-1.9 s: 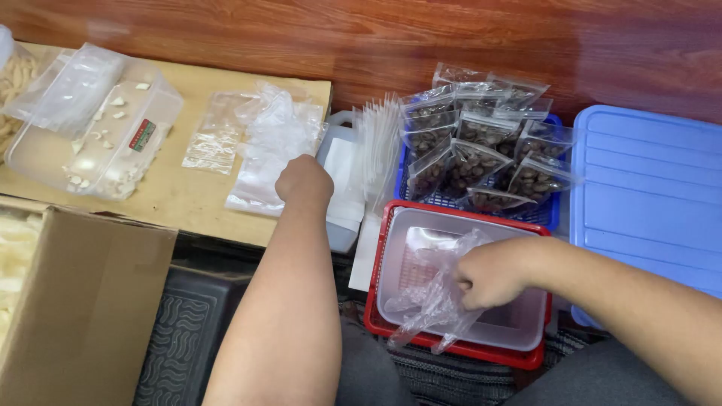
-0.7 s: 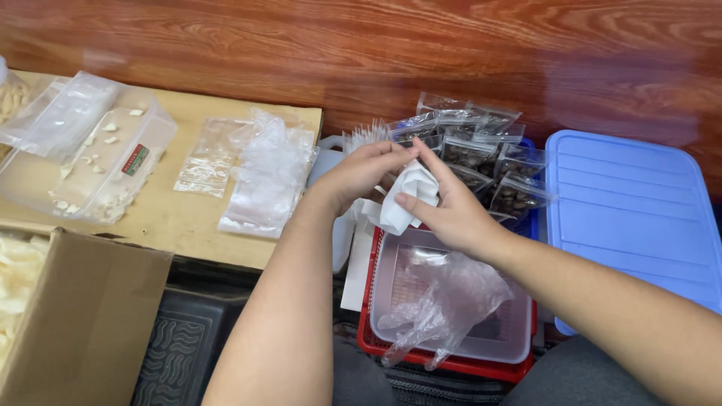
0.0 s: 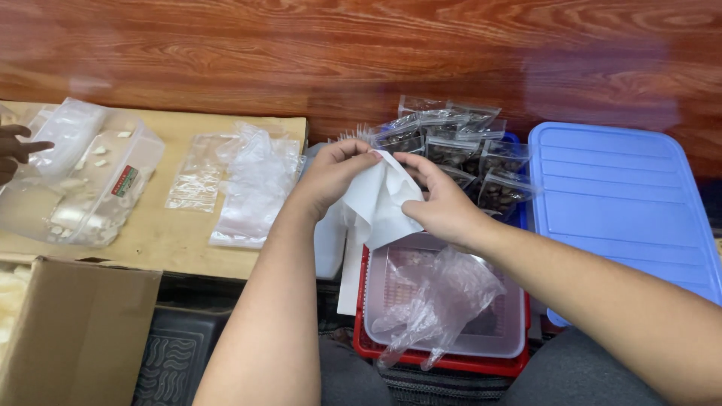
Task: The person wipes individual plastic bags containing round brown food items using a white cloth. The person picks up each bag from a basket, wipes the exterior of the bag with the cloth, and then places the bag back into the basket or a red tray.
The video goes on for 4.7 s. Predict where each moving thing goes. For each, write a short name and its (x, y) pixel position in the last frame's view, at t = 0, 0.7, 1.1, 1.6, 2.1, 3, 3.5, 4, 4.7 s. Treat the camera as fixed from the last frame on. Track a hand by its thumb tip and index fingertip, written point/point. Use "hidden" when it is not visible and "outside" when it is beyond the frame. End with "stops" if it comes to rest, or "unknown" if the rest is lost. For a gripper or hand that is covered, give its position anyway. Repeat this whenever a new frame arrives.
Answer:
white tissue cloth: (381, 197) (337, 144) (302, 127) (292, 125) (357, 125) (486, 175) (483, 173) (500, 136) (482, 138)
white tissue sheet: hidden (365, 215) (325, 235) (318, 250) (318, 227) stops
zip bag of round brown snacks: (399, 190) (399, 190) (399, 190) (399, 190) (399, 186) (400, 177) (418, 152) (492, 193) (489, 202)
left hand: (379, 156)/(378, 159) (298, 114)/(298, 123) (273, 125)/(270, 113) (279, 141)/(268, 109) (330, 106)/(307, 78) (406, 200)/(385, 192) (423, 149)/(418, 148) (494, 127)/(510, 131) (454, 135)/(490, 133)
right hand: (408, 211)/(394, 153) (390, 210)/(378, 183) (312, 213)/(322, 207) (296, 215)/(314, 198) (397, 212)/(403, 218) (490, 171)/(482, 147) (496, 169)/(488, 147) (504, 167)/(510, 120) (495, 155)/(485, 123)

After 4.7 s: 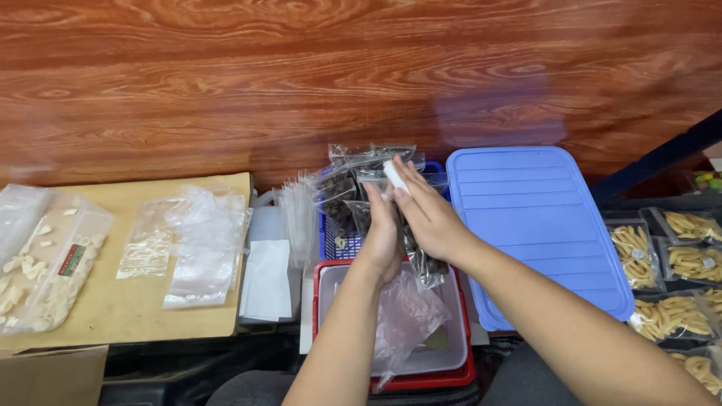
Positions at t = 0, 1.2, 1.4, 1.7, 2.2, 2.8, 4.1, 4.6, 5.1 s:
white tissue cloth: (395, 177) (447, 186) (448, 188) (444, 192) (447, 197) (416, 168) (382, 195) (408, 166) (427, 188)
zip bag of round brown snacks: (408, 231) (418, 204) (423, 203) (422, 200) (415, 197) (418, 228) (370, 193) (401, 230) (400, 240)
left hand: (363, 181)/(401, 172) (430, 249)/(403, 180) (432, 241)/(406, 178) (431, 225)/(413, 160) (430, 223)/(403, 158) (418, 188)/(421, 177) (346, 174)/(359, 154) (390, 178)/(407, 171) (415, 198)/(424, 204)
right hand: (400, 193)/(390, 167) (433, 172)/(430, 162) (430, 183)/(430, 178) (429, 176)/(429, 194) (435, 170)/(430, 188) (422, 190)/(415, 155) (385, 222)/(382, 186) (405, 202)/(398, 166) (419, 195)/(421, 181)

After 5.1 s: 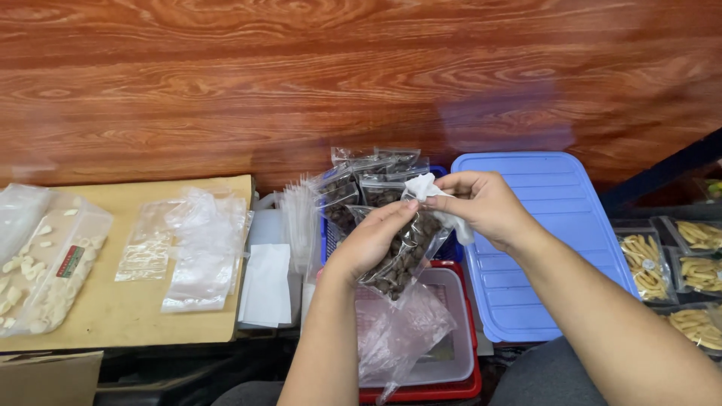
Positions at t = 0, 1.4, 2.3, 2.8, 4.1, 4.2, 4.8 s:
white tissue cloth: (431, 194) (417, 208) (378, 221) (378, 232) (431, 194) (434, 191) (447, 180)
zip bag of round brown snacks: (403, 248) (401, 257) (369, 187) (368, 192) (404, 229) (405, 221) (429, 229)
left hand: (418, 205)/(429, 211) (426, 211)/(419, 212) (340, 175)/(350, 152) (332, 179)/(353, 154) (385, 183)/(396, 195) (388, 182)/(379, 190) (437, 198)/(422, 174)
right hand: (423, 201)/(426, 187) (424, 207)/(416, 194) (369, 271)/(370, 213) (363, 298)/(370, 226) (449, 182)/(415, 177) (454, 174)/(415, 166) (461, 182)/(439, 169)

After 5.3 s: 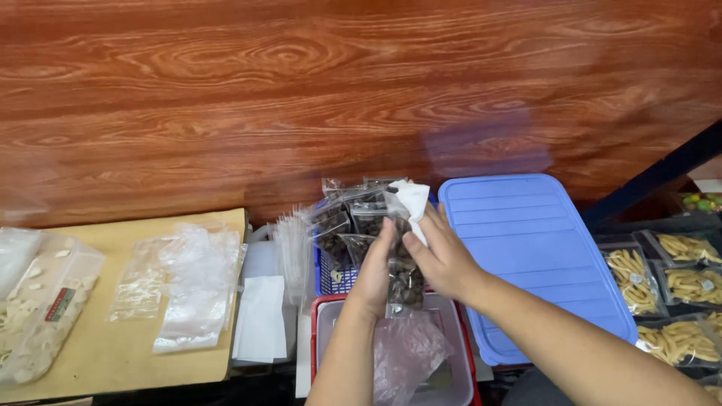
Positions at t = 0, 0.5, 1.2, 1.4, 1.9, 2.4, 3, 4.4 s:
white tissue cloth: (413, 203) (370, 258) (427, 193) (430, 200) (452, 197) (459, 189) (425, 250) (388, 254)
zip bag of round brown snacks: (403, 262) (367, 225) (413, 258) (418, 259) (423, 249) (417, 232) (388, 204) (335, 253)
left hand: (392, 211)/(419, 208) (342, 205)/(363, 194) (402, 221)/(427, 222) (430, 260)/(433, 225) (446, 276)/(430, 238) (435, 239)/(410, 200) (380, 211)/(367, 193) (343, 279)/(331, 252)
right hand: (404, 234)/(399, 197) (351, 326)/(361, 245) (399, 234)/(407, 189) (407, 244)/(423, 213) (426, 205)/(446, 213) (469, 171)/(450, 174) (398, 258)/(393, 246) (393, 278)/(393, 264)

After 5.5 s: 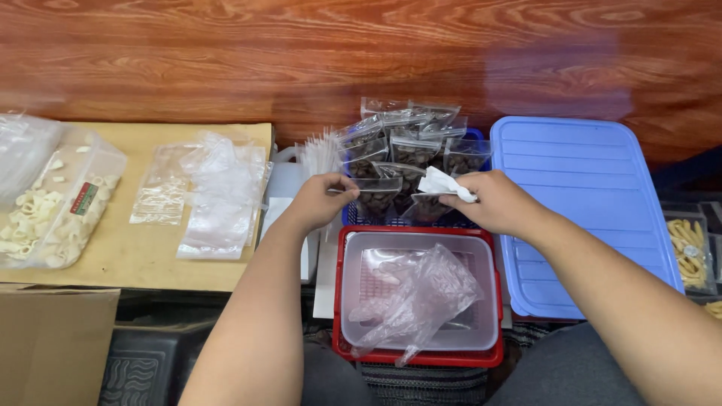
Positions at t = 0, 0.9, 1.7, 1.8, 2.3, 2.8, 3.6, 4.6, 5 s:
white tissue cloth: (444, 185) (478, 145) (460, 176) (470, 177) (456, 165) (476, 149) (479, 168) (397, 192) (463, 131)
zip bag of round brown snacks: (376, 195) (387, 173) stops
zip bag of round brown snacks: (426, 208) (434, 193) (428, 200) (430, 192) (417, 190) (416, 188) (412, 187) (403, 146) (444, 196)
left hand: (356, 193)/(357, 187) (459, 212)/(438, 166) (440, 234)/(438, 179) (430, 228)/(420, 181) (442, 177)/(423, 163) (430, 177)/(415, 160) (431, 179)/(430, 152) (376, 129)/(407, 117) (435, 153)/(455, 151)
right hand: (447, 202)/(448, 204) (465, 154)/(465, 160) (445, 190)/(441, 177) (454, 192)/(456, 182) (444, 163)/(441, 179) (492, 124)/(461, 134) (465, 157)/(461, 155) (392, 226)/(391, 185) (454, 151)/(466, 118)

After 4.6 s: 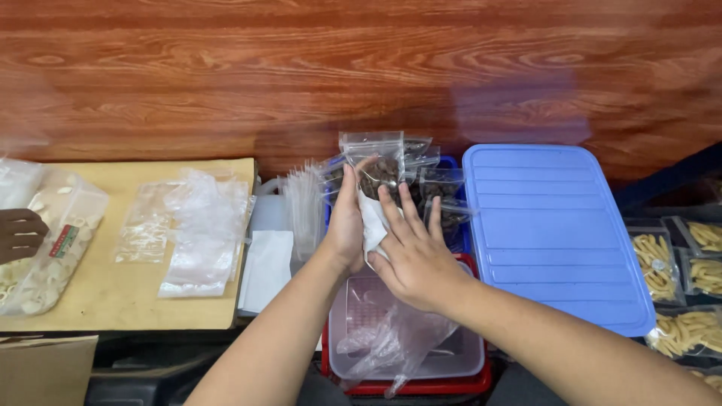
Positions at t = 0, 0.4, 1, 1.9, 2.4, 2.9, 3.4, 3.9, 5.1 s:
white tissue cloth: (373, 223) (432, 164) (450, 175) (414, 179) (432, 188) (439, 189) (435, 199) (442, 217) (461, 183)
zip bag of round brown snacks: (376, 180) (417, 226) (420, 218) (403, 237) (393, 234) (392, 227) (366, 202) (404, 229) hidden
zip bag of round brown snacks: (450, 217) (450, 217) (450, 217) (450, 217) (450, 217) (450, 217) (450, 217) (450, 217) (425, 221)
left hand: (349, 167)/(379, 153) (405, 187)/(425, 183) (429, 203)/(413, 169) (399, 177)/(435, 180) (397, 245)/(433, 209) (388, 234)/(403, 209) (371, 210)/(359, 187) (400, 235)/(400, 227) (439, 255)/(425, 187)
right hand: (369, 256)/(368, 217) (425, 183)/(435, 152) (457, 157)/(428, 152) (410, 198)/(414, 154) (424, 198)/(418, 192) (422, 182)/(423, 199) (426, 224)/(421, 184) (445, 228)/(438, 220) (449, 194)/(446, 186)

